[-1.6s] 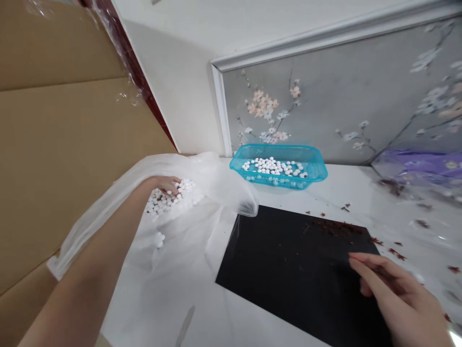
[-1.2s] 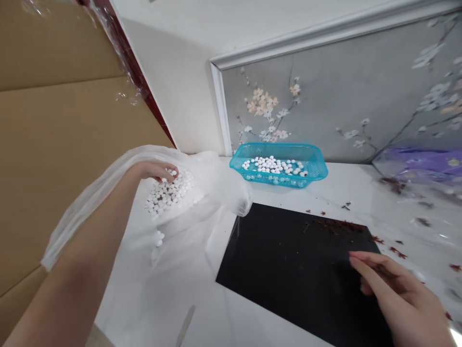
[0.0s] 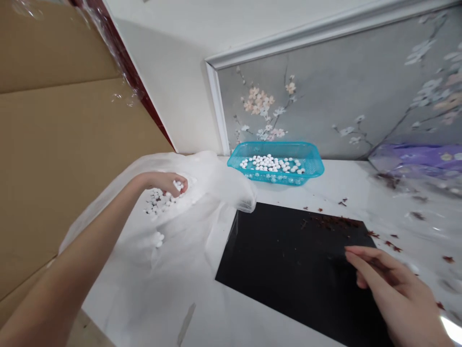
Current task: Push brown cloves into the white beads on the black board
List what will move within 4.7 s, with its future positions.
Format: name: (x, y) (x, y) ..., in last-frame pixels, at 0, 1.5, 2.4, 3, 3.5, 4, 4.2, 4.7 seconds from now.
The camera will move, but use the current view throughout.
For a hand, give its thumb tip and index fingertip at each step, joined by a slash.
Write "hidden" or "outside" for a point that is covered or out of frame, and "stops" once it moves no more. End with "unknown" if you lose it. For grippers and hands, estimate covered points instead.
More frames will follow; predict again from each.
white bead: hidden hidden (294, 236) (307, 242) (318, 252) (319, 254) (317, 254) (283, 223)
handful of white beads: (178, 185) (208, 200) (213, 200) stops
translucent plastic bag of beads: (159, 212) (219, 197) stops
left hand: (177, 197)/(182, 194) (211, 198)/(210, 194) (296, 236)/(291, 234) (308, 247)/(306, 241) (317, 260)/(314, 253) (316, 262)/(314, 255) (315, 261)/(312, 256) (282, 225)/(280, 218)
right hand: (346, 251)/(348, 251) (348, 248)/(349, 250) (363, 239)/(359, 225) (350, 239)/(344, 243) (334, 250)/(328, 259) (329, 254)/(330, 262) (326, 252)/(328, 261) (378, 251)/(371, 250)

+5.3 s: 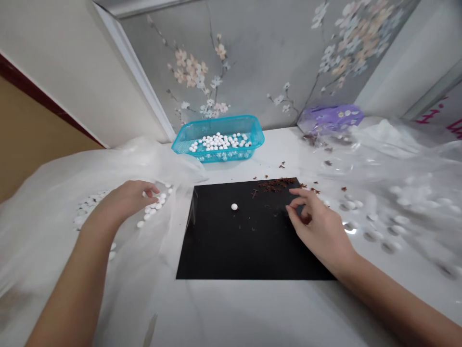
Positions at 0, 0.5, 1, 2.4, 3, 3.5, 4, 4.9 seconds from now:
white bead: hidden hidden (260, 237) (260, 234) (242, 206) (248, 203) stops
left hand: (160, 200)/(159, 198) (164, 204)/(161, 202) (260, 241)/(262, 239) (262, 239)/(260, 243) (241, 213)/(242, 206) (173, 191)/(169, 191) (164, 200)/(162, 200) (260, 242)/(254, 245)
right hand: (292, 208)/(291, 192) (287, 208)/(292, 194) (281, 223)/(278, 207) (274, 246)/(272, 241) (308, 214)/(307, 214) (293, 205)/(289, 204) (293, 207)/(290, 202) (269, 234)/(263, 240)

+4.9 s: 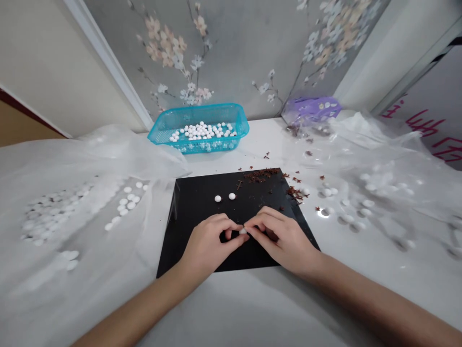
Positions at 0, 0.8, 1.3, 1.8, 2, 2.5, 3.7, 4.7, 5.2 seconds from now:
white bead: (243, 231) (242, 232) (241, 233) (241, 224) (239, 222) (247, 212) stops
white bead: hidden hidden hidden hidden hidden hidden (248, 234) (245, 235) (240, 221)
left hand: (244, 235)/(238, 238) (244, 233)/(242, 235) (242, 236)/(242, 236) (240, 229)/(244, 223) (238, 226)/(242, 217) (131, 199)/(136, 197) (247, 238)/(241, 225) (247, 239)/(240, 227) (237, 224)/(240, 224)
right hand: (252, 227)/(247, 233) (253, 242)/(245, 240) (251, 242)/(246, 244) (276, 194)/(270, 193) (277, 194)/(273, 196) (274, 197)/(273, 194) (256, 231)/(249, 237) (253, 240)/(254, 244) (282, 191)/(279, 188)

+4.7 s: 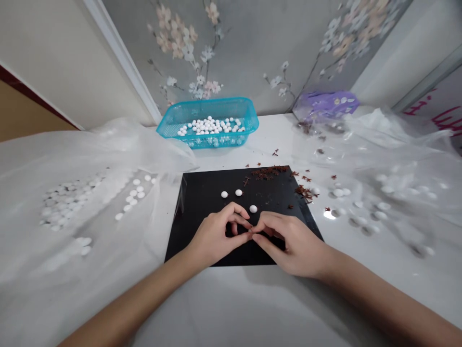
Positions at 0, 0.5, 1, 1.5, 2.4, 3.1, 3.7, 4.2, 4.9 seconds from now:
white bead: (250, 231) (246, 217) (233, 200) stops
left hand: (252, 235)/(245, 223) (243, 220)/(246, 220) (193, 187)/(191, 186) (154, 181)/(151, 185) (249, 234)/(243, 219) (248, 233)/(243, 227) (249, 234)/(243, 227) stops
right hand: (259, 237)/(259, 241) (291, 189)/(288, 186) (293, 191)/(292, 189) (292, 186)/(292, 187) (260, 224)/(253, 228) (258, 228)/(249, 231) (261, 234)/(251, 233) (262, 236)/(249, 235) (262, 235)/(254, 238)

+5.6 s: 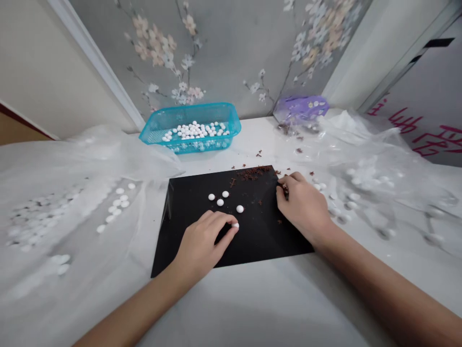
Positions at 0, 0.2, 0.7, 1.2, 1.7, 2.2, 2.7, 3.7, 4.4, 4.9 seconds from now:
white bead: (236, 226) (231, 220) (225, 215) stops
white bead: hidden hidden hidden hidden (239, 234) (238, 231) (237, 229) (236, 229) (234, 223) (238, 224)
left hand: (233, 229)/(234, 227) (230, 224)/(235, 217) (123, 203)/(128, 201) (143, 194)/(142, 196) (237, 239)/(241, 236) (234, 236)/(236, 232) (234, 235)/(235, 231) (234, 235)/(235, 234) (231, 228)/(233, 222) (136, 193)/(138, 195)
right hand: (284, 187)/(279, 185) (280, 187)/(276, 189) (269, 192)/(270, 192) (272, 192)/(269, 192) (253, 209)/(248, 207) (247, 215)/(241, 215) (247, 218)/(242, 223) (245, 233)/(243, 238) (263, 194)/(257, 189) (266, 193)/(263, 194)

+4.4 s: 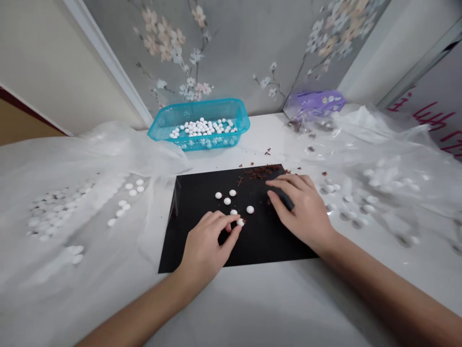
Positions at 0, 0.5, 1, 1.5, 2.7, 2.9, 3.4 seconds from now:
white bead: hidden hidden (172, 188) (245, 234) (243, 235) (244, 232) (246, 220)
left hand: (238, 227)/(239, 221) (144, 189)/(145, 191) (176, 191)/(174, 191) (242, 240)/(241, 232) (243, 238)/(244, 233) (243, 236)/(248, 231) (210, 206)/(219, 200)
right hand: (272, 193)/(266, 188) (275, 192)/(271, 193) (275, 193)/(270, 189) (257, 231)/(247, 229) (251, 249)/(248, 249) (269, 198)/(263, 193) (270, 190)/(267, 183)

